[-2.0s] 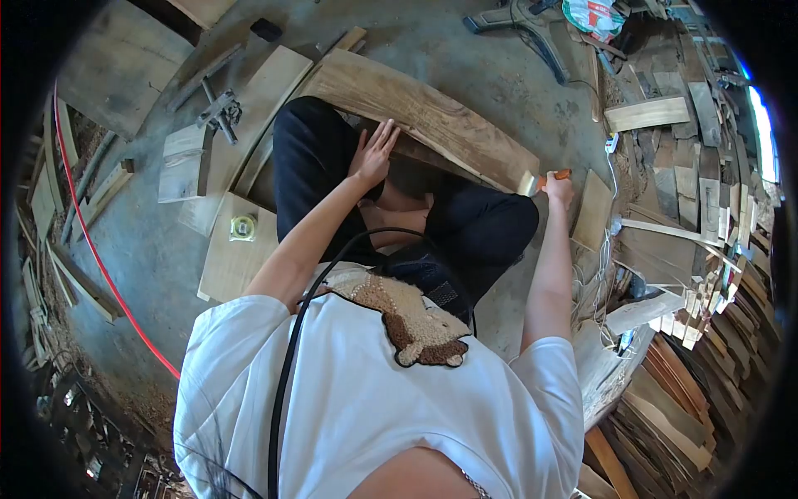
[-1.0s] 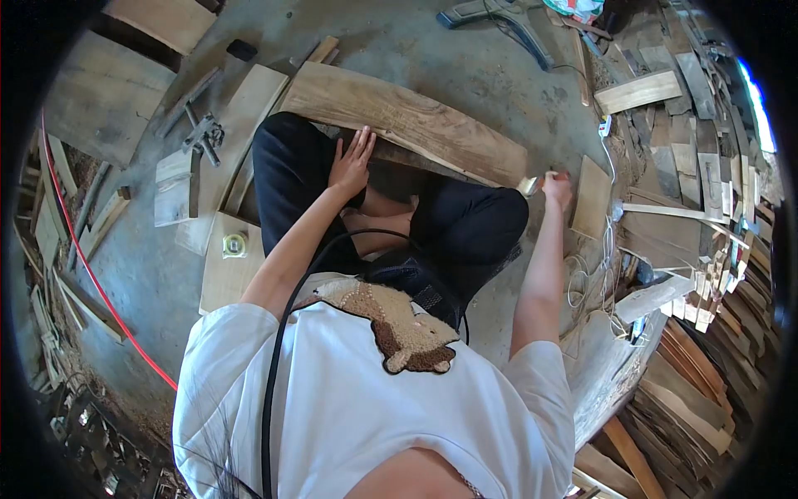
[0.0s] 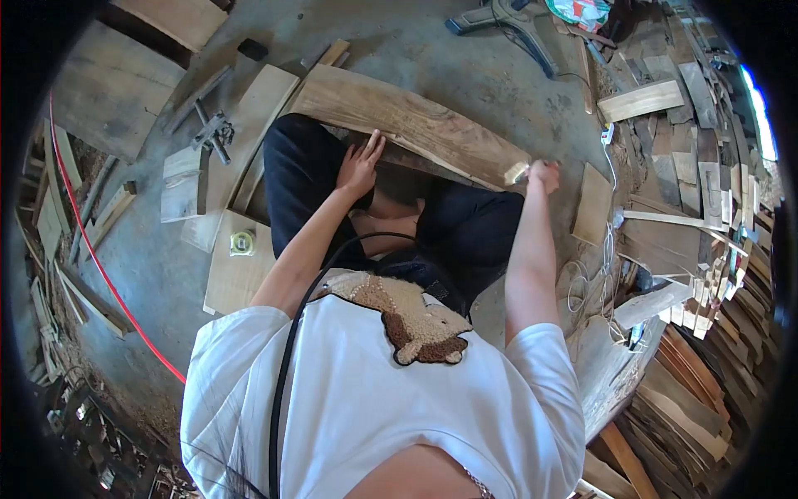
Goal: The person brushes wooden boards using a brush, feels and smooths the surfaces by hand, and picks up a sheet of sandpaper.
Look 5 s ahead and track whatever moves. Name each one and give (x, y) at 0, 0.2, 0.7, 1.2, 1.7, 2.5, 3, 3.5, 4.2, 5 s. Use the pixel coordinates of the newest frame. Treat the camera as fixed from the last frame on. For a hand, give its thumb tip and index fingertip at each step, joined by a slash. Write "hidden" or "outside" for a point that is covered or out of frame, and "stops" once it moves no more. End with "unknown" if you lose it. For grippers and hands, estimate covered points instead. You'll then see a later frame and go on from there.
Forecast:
paintbrush with orange handle: (525, 172) (455, 117) (492, 146) (460, 152) (491, 155) (375, 109) (520, 180) (327, 108) (496, 168) (527, 165)
left hand: (370, 168)/(383, 138) (369, 168)/(383, 138) (372, 169)/(383, 138) (371, 167)/(384, 137) (371, 167)/(382, 137) (369, 170)/(383, 141) (373, 170)/(383, 143) (369, 166)/(376, 150) (372, 163)/(379, 159) (378, 176)/(384, 179)
right hand: (542, 163)/(545, 167) (461, 106)/(462, 110) (505, 141)/(507, 143) (468, 121)/(469, 131) (506, 150)/(506, 152) (385, 98)/(384, 102) (535, 168)/(535, 178) (332, 96)/(335, 110) (499, 147)/(502, 155) (539, 160)/(536, 166)

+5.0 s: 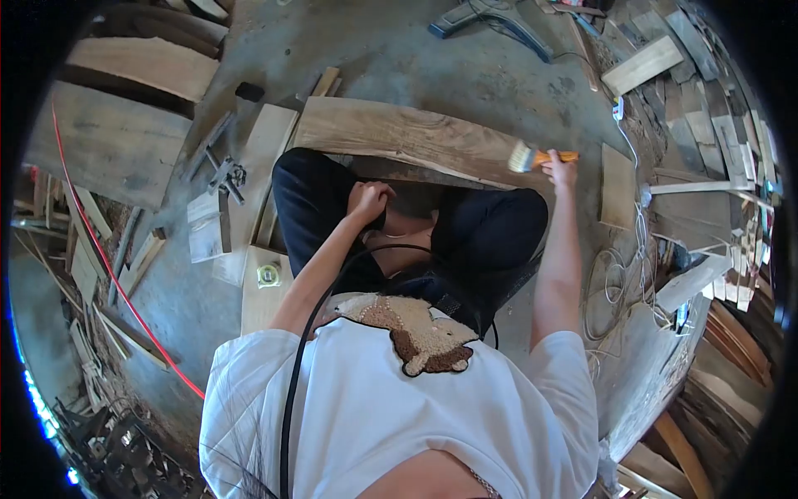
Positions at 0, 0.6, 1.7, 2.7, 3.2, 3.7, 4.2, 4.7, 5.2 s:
paintbrush with orange handle: (536, 157) (366, 104) (362, 128) (358, 151) (506, 175) stops
left hand: (385, 196)/(391, 197) (383, 201)/(387, 201) (382, 203)/(387, 204) (382, 207)/(386, 207) (380, 180)/(388, 177) unknown
right hand: (547, 149)/(546, 156) (368, 91)/(377, 99) (369, 116)/(371, 124) (361, 144)/(369, 149) (515, 170)/(519, 180) (509, 169)/(512, 176) stops

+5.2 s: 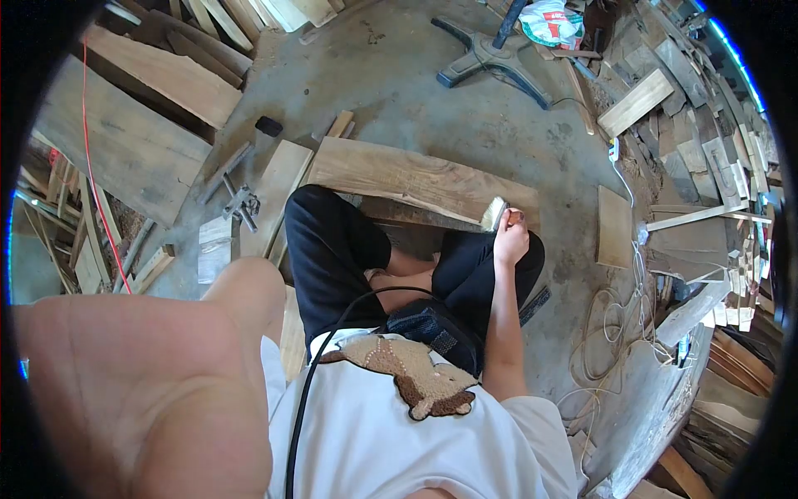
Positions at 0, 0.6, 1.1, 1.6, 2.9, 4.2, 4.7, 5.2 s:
paintbrush with orange handle: (500, 215) (500, 215) (500, 214) (470, 216) (444, 219) (429, 175) (399, 165) (425, 168)
right hand: (509, 210)/(510, 213) (509, 209)/(511, 212) (510, 211)/(511, 215) (466, 217)/(474, 206) (449, 243)/(454, 223) (488, 219)/(492, 226) stops

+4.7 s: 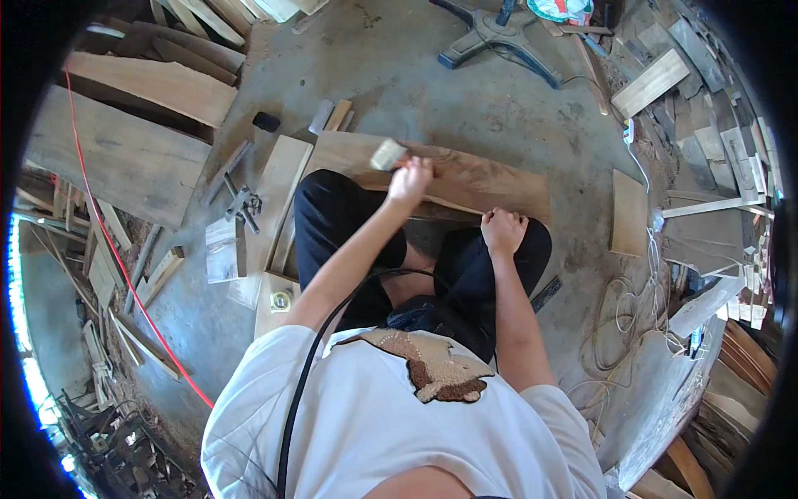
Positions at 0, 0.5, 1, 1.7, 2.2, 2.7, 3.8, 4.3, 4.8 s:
paintbrush with orange handle: (398, 158) (425, 161) (403, 170) (441, 208) (460, 194) (462, 188) (434, 181) (431, 188) (442, 182)
left hand: (423, 172)/(422, 166) (407, 144)/(399, 156) (384, 164)/(374, 170) (414, 253)/(432, 226) (407, 252)/(414, 240) (408, 252)/(409, 247) stops
right hand: (492, 214)/(497, 221) (493, 214)/(498, 220) (495, 216)/(499, 220) (430, 233)/(430, 228) (447, 225)/(450, 227) (456, 224)/(465, 220) (449, 212)/(460, 216) (447, 212)/(459, 219) (442, 220)/(453, 221)

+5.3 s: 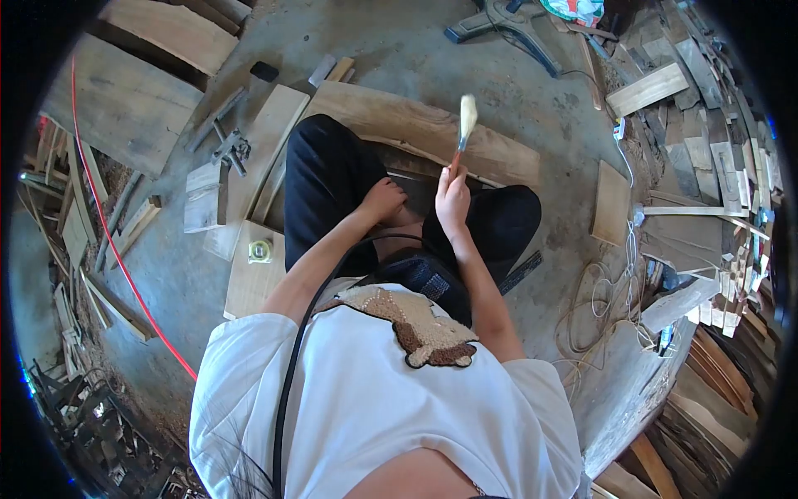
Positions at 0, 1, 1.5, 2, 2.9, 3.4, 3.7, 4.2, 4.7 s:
paintbrush with orange handle: (463, 138) (425, 148) (494, 199) (512, 202) (421, 142) (431, 147) (518, 165) (397, 141) (492, 145)
left hand: (398, 205)/(400, 201) (398, 207)/(400, 201) (398, 206)/(398, 201) (398, 205)/(398, 201) (397, 205)/(398, 202) (397, 206)/(399, 203) (391, 202)/(392, 200) (386, 194)/(389, 186) (387, 194)/(394, 165)
right hand: (445, 169)/(449, 171) (416, 183)/(422, 194) (451, 156)/(451, 161) (456, 142)/(449, 148) (414, 186)/(422, 195) (447, 167)/(454, 175) (535, 171)/(542, 179) (382, 102)/(397, 113) (518, 135)/(518, 153)

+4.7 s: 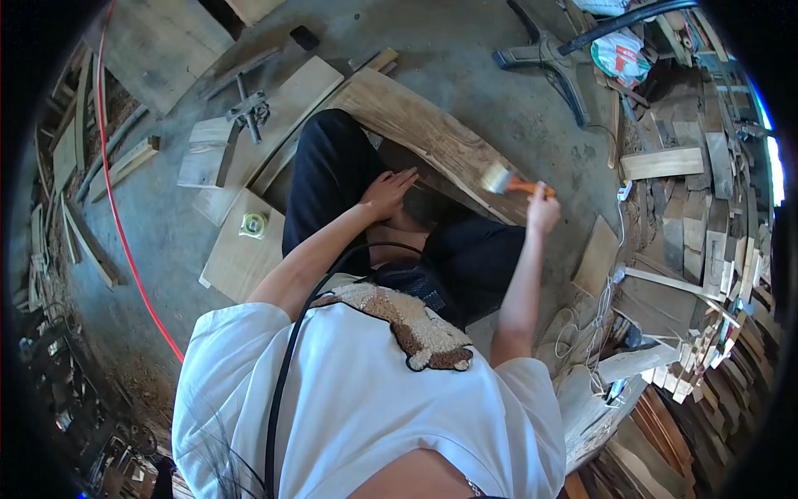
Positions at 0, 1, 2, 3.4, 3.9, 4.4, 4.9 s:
paintbrush with orange handle: (514, 183) (503, 177) (431, 163) hidden (471, 163) (389, 99) (386, 90)
left hand: (401, 202)/(416, 176) (400, 203)/(417, 178) (399, 181)/(402, 163) (367, 75)/(366, 69) (510, 175)/(504, 172) (371, 78)/(358, 83) (422, 99)/(416, 98)
right hand: (541, 182)/(535, 198) (534, 173)/(528, 181) (456, 173)/(452, 166) (460, 209)/(456, 202) stops

